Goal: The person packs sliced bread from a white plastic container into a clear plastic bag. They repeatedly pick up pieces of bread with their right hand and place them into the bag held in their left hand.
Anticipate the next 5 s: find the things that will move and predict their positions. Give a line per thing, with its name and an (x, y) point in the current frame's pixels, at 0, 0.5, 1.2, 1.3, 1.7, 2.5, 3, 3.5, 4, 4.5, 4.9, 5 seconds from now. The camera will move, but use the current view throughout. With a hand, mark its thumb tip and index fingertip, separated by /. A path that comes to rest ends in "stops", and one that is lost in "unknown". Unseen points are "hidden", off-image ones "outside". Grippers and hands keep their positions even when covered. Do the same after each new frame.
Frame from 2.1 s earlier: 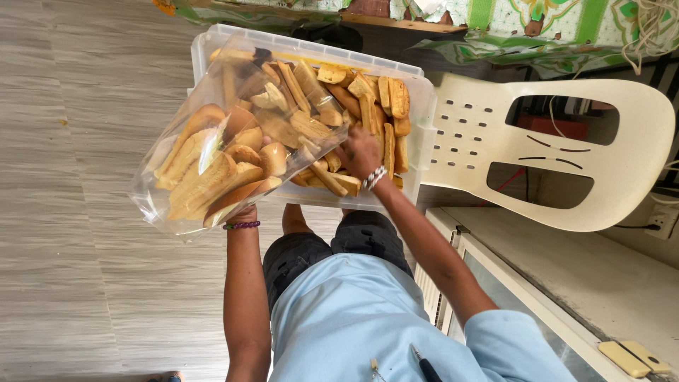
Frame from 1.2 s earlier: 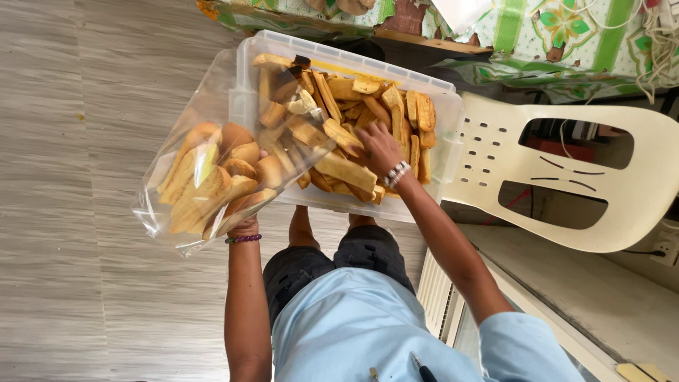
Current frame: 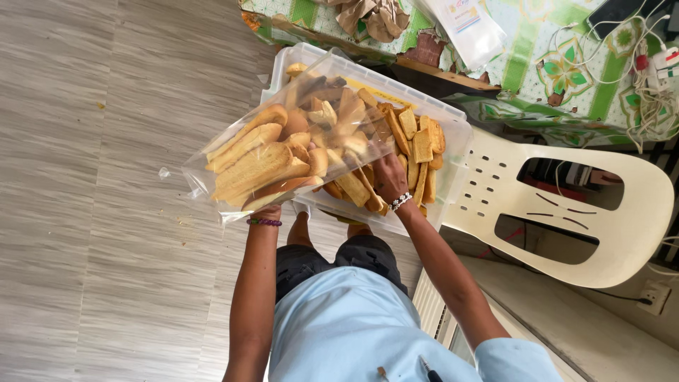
clear plastic bag of bread slices: hidden hidden (347, 164) (346, 167) (289, 137) (316, 143) (368, 166) (380, 134) (482, 106) outside outside outside
wide oval toasted bread slice: hidden (457, 106) (320, 156) (318, 155) (246, 138) (285, 140) (340, 153) hidden hidden hidden hidden hidden
long toasted bread slice: hidden hidden hidden hidden hidden (370, 162) (325, 206) hidden hidden hidden hidden hidden
clear plastic bag with label: (465, 23) (465, 23) (465, 23) (465, 23) (465, 23) (465, 23) (465, 23) (465, 23) (465, 23) (465, 23) outside outside
right hand: (376, 165)/(371, 143) (482, 121)/(483, 109) (374, 157)/(375, 145) (375, 149)/(378, 141) (385, 157)/(394, 146) (415, 141)/(407, 136) (374, 210)/(360, 180) (433, 141)/(424, 140) (553, 59)/(556, 59) outside (463, 16)/(482, 3) (461, 29)/(473, 24)

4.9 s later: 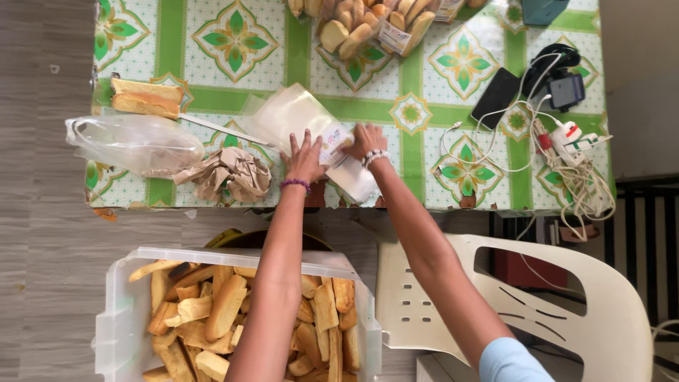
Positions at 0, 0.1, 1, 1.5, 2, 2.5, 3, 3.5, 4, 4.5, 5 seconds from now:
clear plastic bag with label: (318, 133) (322, 144) outside outside outside outside outside (217, 366) outside outside outside
left hand: (323, 170)/(317, 136) (321, 157)/(307, 131) (194, 336)/(205, 326) outside/(192, 380) outside outside outside/(183, 377) outside outside (185, 377)/(183, 354) outside
right hand: (340, 149)/(356, 132) (345, 158)/(357, 149) (213, 374)/(213, 364) outside outside outside outside (270, 380)/(261, 366) (228, 331)/(267, 264) outside/(223, 370) outside

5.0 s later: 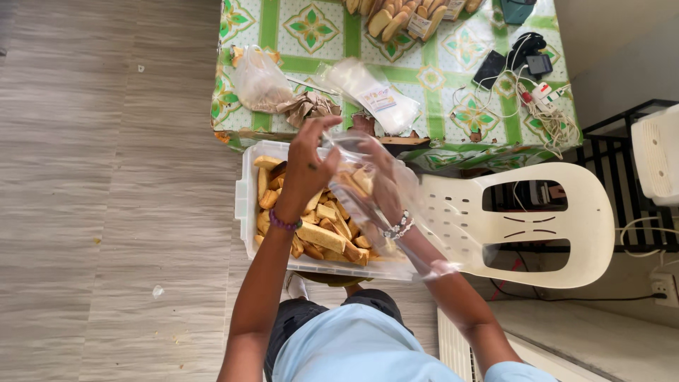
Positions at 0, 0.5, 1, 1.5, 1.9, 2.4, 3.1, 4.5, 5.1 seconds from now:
clear plastic bag with label: (393, 202) (396, 192) (407, 197) (411, 197) (409, 202) (426, 207) (396, 163) (266, 173) (270, 171)
left hand: (335, 145)/(333, 118) (343, 142)/(343, 135) (348, 138)/(349, 132) (350, 142)/(353, 135) (340, 150)/(347, 123) (382, 168)/(394, 123) (340, 146)/(338, 121) (197, 197)/(211, 177) (204, 193)/(218, 174)
right hand: (336, 182)/(361, 140) (339, 186)/(369, 133) (348, 179)/(386, 131) (354, 177)/(381, 135) (344, 184)/(378, 142) (376, 166)/(380, 151) (369, 154)/(360, 147) (352, 201)/(356, 192) (352, 197)/(353, 188)

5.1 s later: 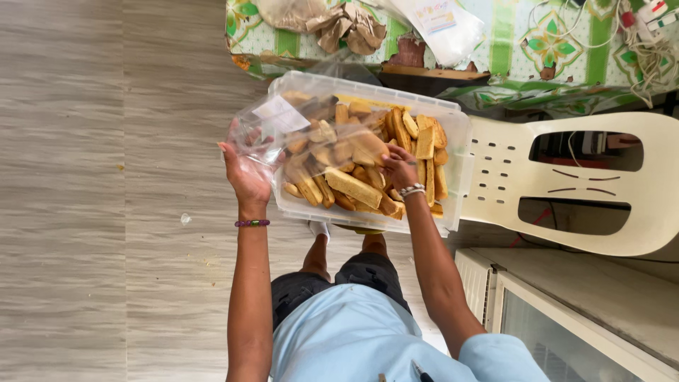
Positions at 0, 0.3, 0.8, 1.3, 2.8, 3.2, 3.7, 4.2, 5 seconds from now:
clear plastic bag with label: (297, 122) (303, 136) (369, 144) (345, 133) (306, 138) (350, 152) (303, 134) stops
brown crust bread piece: (368, 145) (437, 109) (342, 138) (324, 120) (287, 142) (323, 139) (284, 128) stops
thick bread piece with pale edge: hidden hidden hidden hidden (418, 107) (335, 163) (297, 147) stops
narrow toasted bread slice: hidden hidden hidden hidden hidden hidden hidden (375, 187) (394, 153)
left hand: (220, 147)/(236, 121) (229, 147)/(230, 118) (264, 138)/(283, 99) (264, 136)/(317, 108) (233, 158)/(288, 133) (278, 151)/(325, 137) (234, 157)/(282, 130) stops
right hand: (386, 153)/(388, 141) (461, 142)/(466, 119) (376, 145)/(369, 129) (403, 90)/(392, 84) (463, 115)/(460, 91) (376, 159)/(361, 139) (399, 157)/(396, 149) (396, 183)/(393, 172) (410, 162)/(414, 146)

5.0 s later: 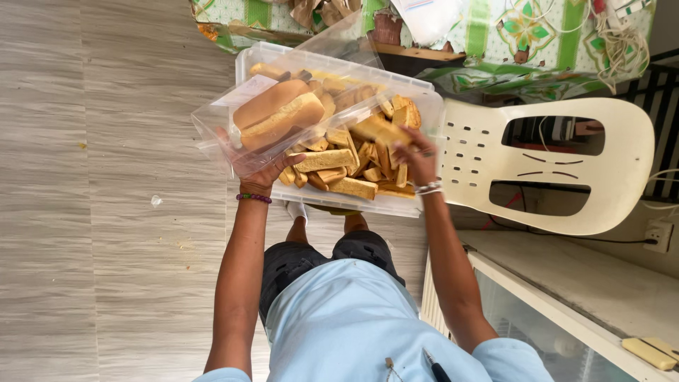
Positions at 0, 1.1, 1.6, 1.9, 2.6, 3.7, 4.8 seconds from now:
clear plastic bag with label: (286, 106) (278, 113) (264, 113) (262, 113) (265, 112) (269, 110) (270, 108)
brown crust bread piece: (267, 101) (251, 101) (238, 106) (236, 106) (239, 105) (246, 103) (245, 102)
thick bread piece with pale edge: (282, 121) (265, 121) (250, 126) (250, 126) (251, 125) (258, 123) (256, 121)
narrow toasted bread slice: (382, 132) (281, 146) (269, 150) (268, 150) (269, 150) stops
pale toasted bread piece: hidden hidden hidden hidden hidden (370, 137) (333, 167)
left hand: (215, 130)/(269, 103) (200, 138)/(253, 107) (183, 145)/(237, 107) (182, 143)/(235, 105) (185, 142)/(242, 106) stops
right hand: (398, 141)/(402, 125) (366, 119)/(362, 112) (357, 154)/(362, 145) (363, 165)/(367, 152) (311, 174)/(326, 154) (366, 162)/(374, 133) (355, 181)/(348, 151)

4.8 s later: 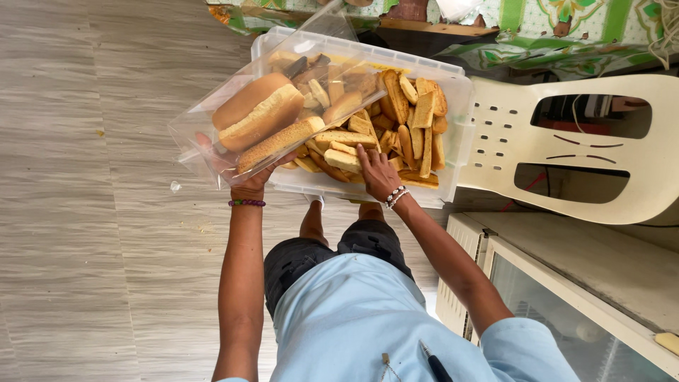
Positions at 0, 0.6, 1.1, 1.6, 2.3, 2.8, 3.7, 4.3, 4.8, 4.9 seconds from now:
clear plastic bag with label: (276, 104) (249, 116) (246, 115) (248, 125) (252, 135) (250, 137) (279, 144) (287, 131) (332, 111) (331, 106)
brown crust bread piece: (249, 99) (222, 116) (219, 117) (224, 122) (226, 127) (225, 129) (249, 141) (258, 110) (301, 87) (301, 84)
thick bread piece with pale edge: (262, 118) (240, 133) (237, 132) (241, 139) (240, 146) (239, 149) (264, 158) (267, 131) (308, 109) (307, 107)
narrow toasted bread slice: (280, 144) (265, 155) (263, 153) (265, 161) (262, 170) (262, 171) (285, 178) (280, 155) (316, 139) (318, 137)
flat pale bread slice: hidden hidden hidden (352, 114) (368, 106) (359, 113) (342, 46) outside hidden hidden
left hand: (194, 141)/(252, 103) (180, 167)/(223, 115) (179, 167)/(221, 115) (182, 171)/(219, 124) (177, 176)/(217, 130) (175, 177)/(212, 132) (212, 181)/(240, 149) (202, 131)/(239, 115) (240, 103)/(281, 84) (240, 102)/(283, 84)
right hand: (367, 175)/(360, 144) (351, 128)/(336, 109) (348, 131)/(331, 105) (369, 128)/(360, 107) (385, 113)/(381, 99) (362, 115)/(367, 105) (350, 49)/(349, 44) outside (404, 119)/(406, 109) (383, 134)/(391, 113)

